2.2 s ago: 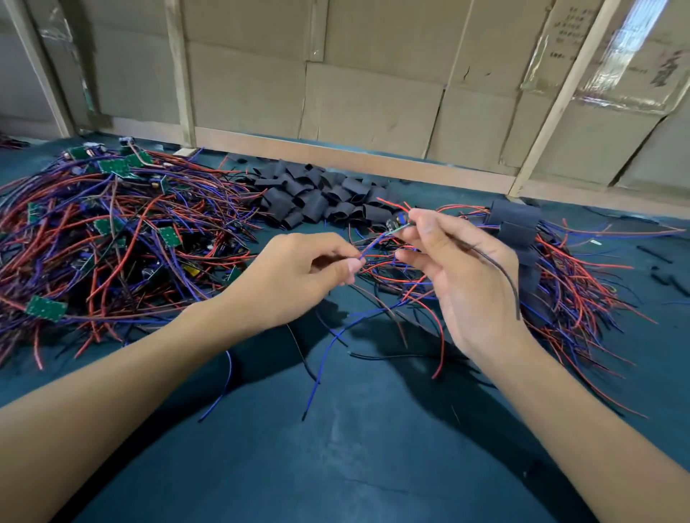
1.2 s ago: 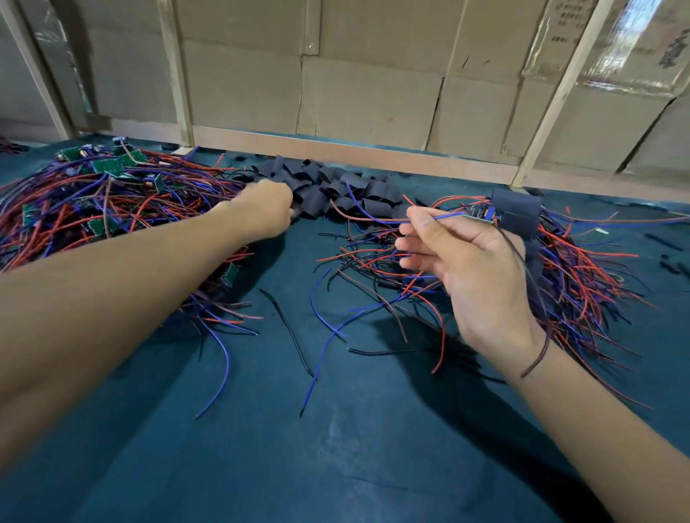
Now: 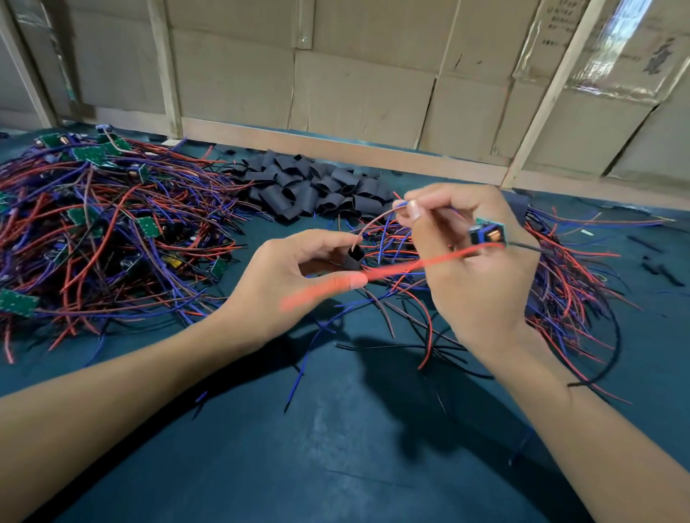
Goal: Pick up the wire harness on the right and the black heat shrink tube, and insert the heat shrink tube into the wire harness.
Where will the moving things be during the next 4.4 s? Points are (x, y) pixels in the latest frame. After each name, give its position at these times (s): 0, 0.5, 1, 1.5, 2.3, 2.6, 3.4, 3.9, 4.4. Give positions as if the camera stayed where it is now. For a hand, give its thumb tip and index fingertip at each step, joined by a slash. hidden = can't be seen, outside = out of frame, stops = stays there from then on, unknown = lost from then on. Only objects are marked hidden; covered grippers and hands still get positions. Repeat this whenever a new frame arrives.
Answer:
wire harness with green circuit board: (487, 233) (485, 233) (482, 233) (474, 241) (491, 237) (501, 236) (442, 218) (378, 227) (370, 233)
black heat shrink tube: (351, 257) (357, 262) (360, 262) (360, 268) (357, 265) (355, 261) (333, 238) (343, 245) (348, 238)
left hand: (360, 283)/(360, 243) (365, 285)/(367, 241) (367, 283)/(372, 236) (369, 287)/(372, 245) (368, 281)/(370, 248) (366, 278)/(364, 239) (344, 245)/(345, 230) (352, 257)/(352, 212) (346, 253)/(351, 201)

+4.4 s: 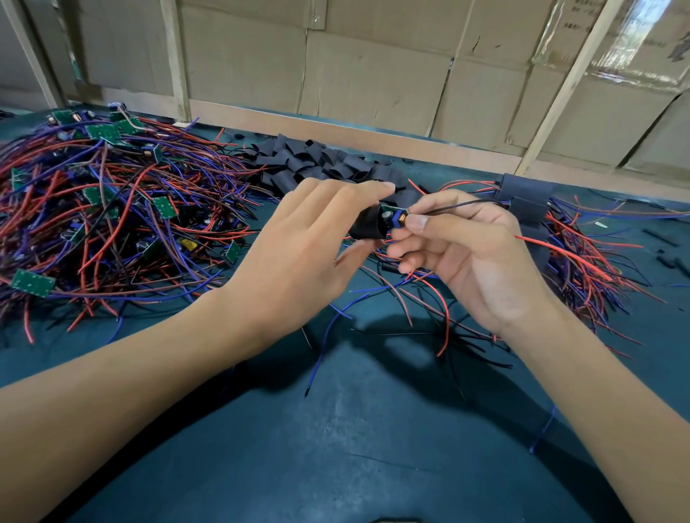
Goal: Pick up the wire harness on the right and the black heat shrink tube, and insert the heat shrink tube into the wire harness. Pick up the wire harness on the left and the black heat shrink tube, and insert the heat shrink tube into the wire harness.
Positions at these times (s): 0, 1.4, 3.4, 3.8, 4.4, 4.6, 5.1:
wire harness with green circuit board: (392, 217) (373, 229) hidden hidden hidden hidden hidden
wire harness with green circuit board: hidden hidden hidden (319, 190) (411, 222) (443, 219) (451, 236)
left hand: (366, 238)/(373, 184) (367, 240)/(374, 188) (240, 222)/(230, 200) (326, 204)/(322, 178) (369, 226)/(369, 220) (315, 163)/(323, 162) (284, 197)/(304, 202)
right hand: (407, 225)/(408, 216) (390, 231)/(382, 233) unknown

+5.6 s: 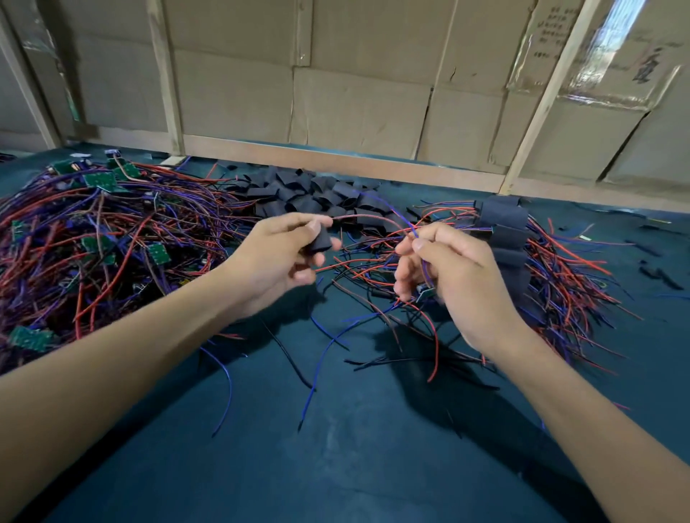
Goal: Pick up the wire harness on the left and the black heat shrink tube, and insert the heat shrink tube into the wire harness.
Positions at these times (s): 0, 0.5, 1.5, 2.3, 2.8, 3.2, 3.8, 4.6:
wire harness with green circuit board: (424, 275) (420, 282) (392, 298) (385, 258) (372, 266) (378, 258) (375, 258) (361, 258)
black heat shrink tube: (317, 239) (322, 264) (330, 270) (343, 260) (352, 264) (355, 259) (352, 257) (347, 259)
left hand: (316, 225)/(332, 230) (332, 271)/(337, 225) (333, 266)/(342, 264) (341, 265)/(345, 226) (357, 276)/(352, 228) (357, 262)/(377, 241) (359, 257)/(380, 245) (359, 262)/(367, 233)
right hand: (419, 246)/(404, 260) (410, 239)/(395, 259) (371, 313)/(377, 306) (388, 264)/(372, 246) (380, 277)/(377, 254) (387, 268)/(381, 246) (382, 269)/(379, 245) (376, 264)/(373, 256)

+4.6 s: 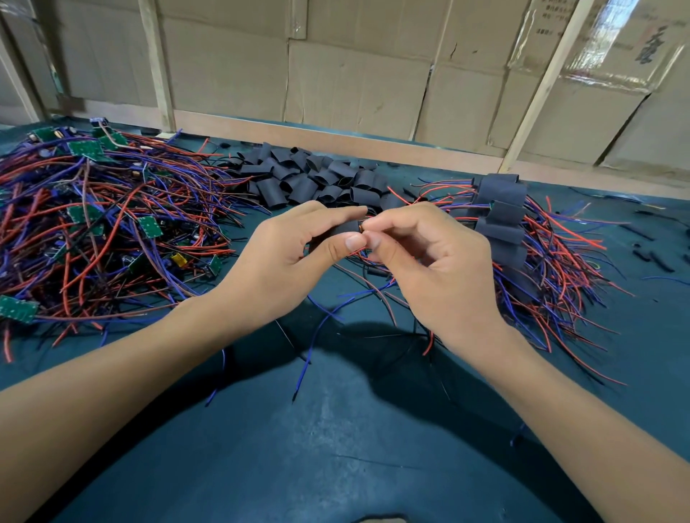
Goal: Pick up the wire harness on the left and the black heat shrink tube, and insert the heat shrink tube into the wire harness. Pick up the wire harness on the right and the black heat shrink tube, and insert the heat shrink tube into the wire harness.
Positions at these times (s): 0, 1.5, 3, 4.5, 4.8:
wire harness with green circuit board: (358, 229) (519, 174) stops
black heat shrink tube: (343, 230) (517, 172) stops
wire harness with green circuit board: hidden hidden (369, 233) (427, 240) (431, 227)
left hand: (356, 234)/(364, 206) (231, 238)/(224, 232) (347, 241)/(353, 221) (256, 193)/(269, 191) (306, 195)/(308, 173)
right hand: (372, 236)/(370, 229) (535, 165)/(533, 169) (393, 230)/(388, 225) (406, 214)/(393, 240) (408, 203)/(401, 232)

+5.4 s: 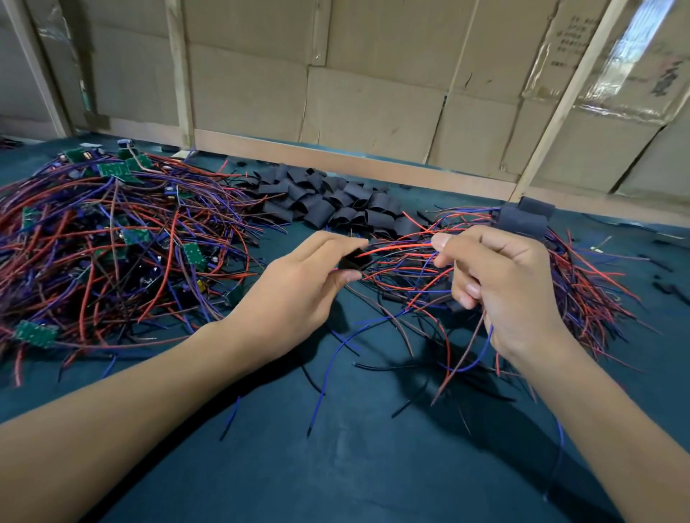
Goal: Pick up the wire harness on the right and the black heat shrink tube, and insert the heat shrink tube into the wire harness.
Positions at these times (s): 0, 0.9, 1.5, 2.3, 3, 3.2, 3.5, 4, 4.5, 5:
wire harness with green circuit board: (458, 259) (470, 257) (430, 288) (391, 261) (390, 260) (383, 264) (387, 271) (436, 305) (462, 335) (477, 343)
black heat shrink tube: (354, 259) (353, 254) (350, 264) (361, 265) (374, 263) (375, 263) (383, 272) (435, 305) (461, 335) (476, 344)
left hand: (352, 275)/(361, 243) (357, 270)/(361, 225) (345, 265)/(352, 249) (358, 272)/(361, 232) (366, 268)/(366, 232) (365, 271)/(366, 234) (376, 282)/(377, 240) (357, 262)/(354, 223) (278, 268)/(256, 236) (263, 264)/(235, 228)
right hand: (437, 236)/(443, 267) (452, 225)/(459, 250) (394, 261)/(387, 274) (404, 263)/(399, 250) (396, 271)/(403, 253) (394, 272)/(394, 264) (407, 263)/(403, 265) (442, 303)/(446, 283) (465, 337)/(464, 319) (465, 338)/(483, 327)

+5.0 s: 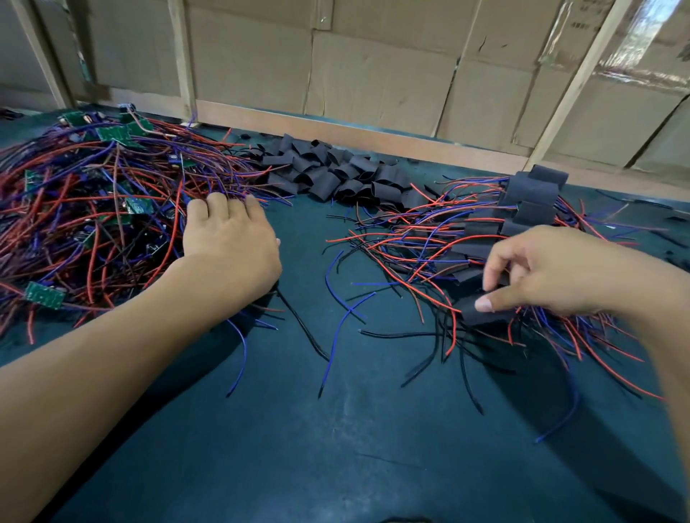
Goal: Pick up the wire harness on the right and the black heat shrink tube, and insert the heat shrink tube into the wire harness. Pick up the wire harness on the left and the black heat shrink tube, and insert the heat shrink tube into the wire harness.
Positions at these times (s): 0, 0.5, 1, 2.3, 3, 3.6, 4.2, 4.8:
wire harness with green circuit board: hidden hidden (346, 205) (468, 199) (498, 198) (533, 198) (496, 214) (426, 236)
left hand: (268, 234)/(238, 197) (242, 242)/(239, 230) (334, 202)/(329, 204) (307, 158)/(288, 178) (326, 193)/(313, 171) (348, 254)/(359, 222) (355, 257)/(366, 218) (340, 237)/(355, 222)
right hand: (471, 307)/(490, 296) (474, 300)/(527, 300) (401, 235)/(412, 244) (443, 215)/(440, 207) (486, 205)/(486, 197) (499, 199)/(499, 182) (469, 213)/(465, 193) (412, 213)/(434, 230)

